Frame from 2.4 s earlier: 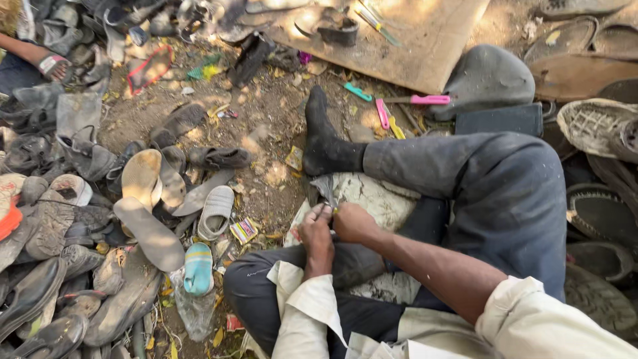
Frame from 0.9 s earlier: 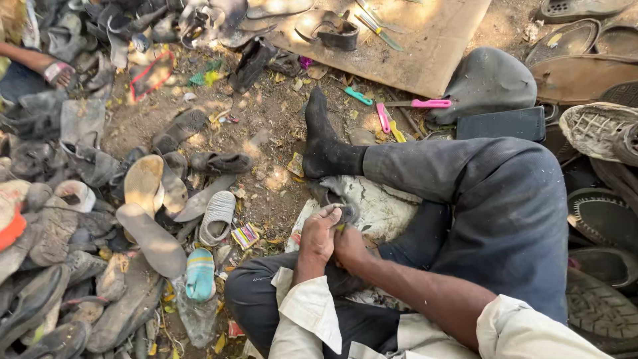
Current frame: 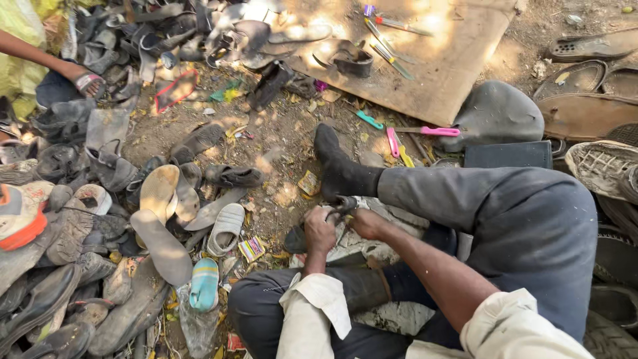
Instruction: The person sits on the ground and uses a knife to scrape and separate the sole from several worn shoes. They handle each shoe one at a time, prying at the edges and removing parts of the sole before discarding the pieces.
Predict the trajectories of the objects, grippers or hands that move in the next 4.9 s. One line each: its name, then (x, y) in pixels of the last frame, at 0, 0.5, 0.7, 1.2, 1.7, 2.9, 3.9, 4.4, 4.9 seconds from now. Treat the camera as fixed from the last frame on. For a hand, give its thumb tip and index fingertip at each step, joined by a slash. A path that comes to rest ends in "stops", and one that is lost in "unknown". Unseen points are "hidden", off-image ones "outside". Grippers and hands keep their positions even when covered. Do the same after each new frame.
yellow-handled knife: (356, 246) (357, 248) (359, 224) (338, 210) (337, 263) (364, 222) (343, 218) (332, 215) (356, 220)
dark worn sandal: (319, 221) (317, 211) (323, 212) (332, 206) (322, 196) (331, 202) (310, 228) (313, 221) (334, 219)
left hand: (334, 211)/(332, 209) (326, 201)/(321, 202) (328, 200)/(323, 203) (327, 207)/(321, 206) (320, 199)/(318, 199) (345, 210)/(324, 210) (322, 206)/(318, 212) (317, 214)/(312, 215) (321, 226)/(315, 225)
right hand: (347, 223)/(350, 223) (361, 252)/(367, 253) (363, 232)/(369, 234) (336, 216)/(340, 216) (339, 263)/(343, 262) (372, 252)/(376, 241) (340, 213)/(330, 200) (360, 232)/(340, 217) (359, 237)/(346, 227)

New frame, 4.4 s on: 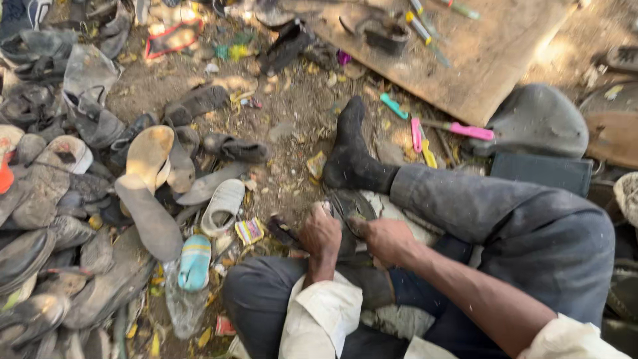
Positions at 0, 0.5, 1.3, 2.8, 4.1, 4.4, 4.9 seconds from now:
yellow-handled knife: (345, 216) (371, 226) (418, 245) (373, 211) (425, 224) (407, 222) (404, 249)
dark worn sandal: (324, 219) (348, 222) (359, 217) (359, 217) hidden hidden hidden
small light grey slipper: (223, 206) (223, 206) (223, 206) (223, 206) (220, 201) (281, 201) (335, 211)
left hand: (328, 212)/(322, 211) (333, 226)/(326, 224) (321, 267)/(315, 262) (310, 83)/(292, 58) (227, 212)/(221, 215) (280, 209)/(275, 213) (331, 222)/(334, 220)
right hand: (373, 240)/(353, 219) (371, 244)/(357, 230) (426, 268)/(417, 259) (366, 228)/(381, 224) (414, 244)/(409, 243) (407, 239)/(401, 248) (403, 254)/(402, 270)

